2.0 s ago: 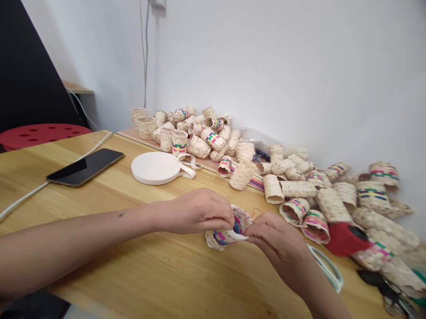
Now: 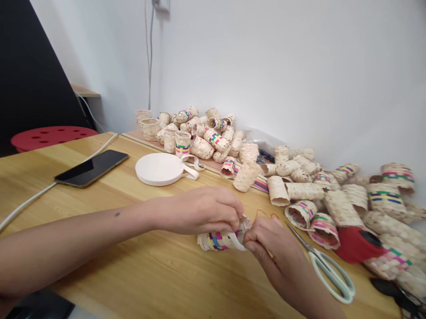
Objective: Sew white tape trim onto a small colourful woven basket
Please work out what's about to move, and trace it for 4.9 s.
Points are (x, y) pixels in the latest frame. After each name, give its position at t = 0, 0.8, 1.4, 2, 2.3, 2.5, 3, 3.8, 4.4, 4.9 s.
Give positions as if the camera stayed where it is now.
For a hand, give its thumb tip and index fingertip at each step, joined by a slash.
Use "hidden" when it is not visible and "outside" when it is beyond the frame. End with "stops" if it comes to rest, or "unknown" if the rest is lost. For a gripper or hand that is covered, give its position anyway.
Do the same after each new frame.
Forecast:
small colourful woven basket with white trim: (223, 237) (229, 254) (235, 241) (236, 240) (235, 240) (235, 241) (236, 234) (236, 236) (233, 233) (229, 216)
needle with orange thread: (247, 233) (250, 236) (250, 236) (256, 237) (251, 236) (251, 236) (262, 227) (252, 230) (253, 224) (245, 216)
left hand: (236, 231)/(236, 238) (237, 239)/(242, 241) (238, 236)/(238, 241) (235, 230)/(236, 238) (234, 230)/(236, 237) (236, 230)/(242, 236) (242, 233)/(242, 235) (242, 235)/(253, 235) (242, 231)/(245, 234) (233, 211)/(237, 216)
right hand: (247, 239)/(247, 250) (252, 242)/(251, 252) (255, 242)/(255, 255) (259, 241)/(255, 241) (254, 241)/(250, 241) (253, 240)/(252, 244) (268, 229)/(263, 229) (254, 233)/(252, 237) (262, 227)/(250, 222) (255, 222)/(247, 220)

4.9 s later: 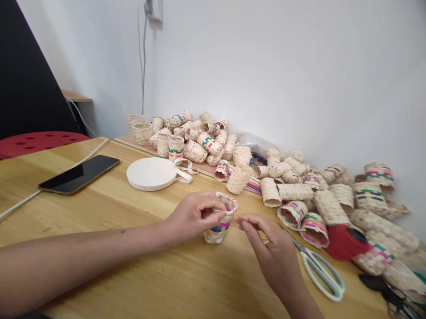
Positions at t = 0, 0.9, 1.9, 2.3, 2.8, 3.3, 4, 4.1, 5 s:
small colourful woven basket with white trim: (220, 219) (220, 220) (220, 207) (219, 204) (221, 209) (222, 221) (207, 261) stops
needle with orange thread: (236, 219) (234, 220) (230, 225) (232, 225) (239, 215) (235, 217) (361, 178) (326, 174) (255, 213)
left hand: (223, 214)/(228, 219) (223, 215)/(228, 220) (224, 221)/(226, 226) (223, 217)/(223, 220) (226, 224)/(228, 223) (231, 242)/(225, 242) (220, 255)/(217, 260) (219, 252)/(217, 259) (219, 258)/(219, 261)
right hand: (245, 224)/(238, 222) (242, 227)/(234, 225) (233, 227)/(230, 236) (234, 223)/(232, 221) (244, 221)/(238, 212) (241, 208)/(242, 221) (353, 143)/(349, 166) (324, 164)/(324, 174) (260, 209)/(258, 215)

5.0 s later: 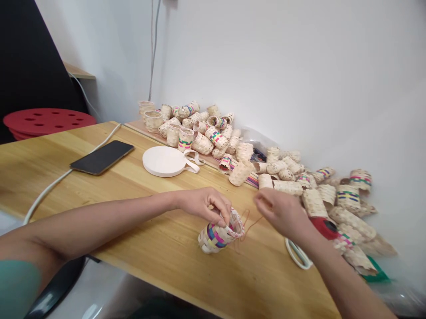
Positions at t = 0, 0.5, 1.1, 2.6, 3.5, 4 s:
small colourful woven basket with white trim: (220, 233) (222, 235) (222, 231) (224, 218) stops
needle with orange thread: (255, 202) (234, 219) (269, 195) (242, 216) (236, 217) (235, 218)
left hand: (229, 230)/(227, 233) (229, 232)/(228, 236) (229, 229)/(227, 233) (233, 221)/(231, 224) stops
right hand: (259, 199)/(257, 204) (238, 223)/(229, 226) (272, 193)/(273, 198) (246, 216)/(241, 220) (241, 214)/(235, 224) (237, 214)/(234, 226)

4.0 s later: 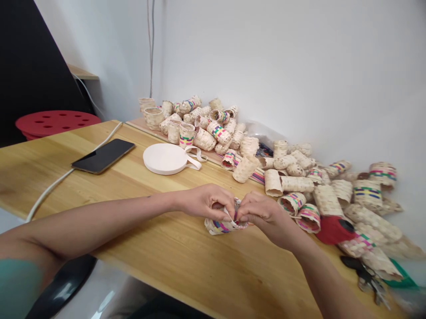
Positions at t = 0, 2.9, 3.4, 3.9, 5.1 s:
small colourful woven basket with white trim: (224, 220) (227, 189) (229, 196) (229, 206) (228, 208)
needle with orange thread: (238, 218) hidden (269, 205) (245, 207) (239, 205)
left hand: (234, 221)/(232, 226) (231, 192)/(229, 194) (232, 199)/(234, 198) (234, 211)/(234, 215) (232, 210)/(232, 215)

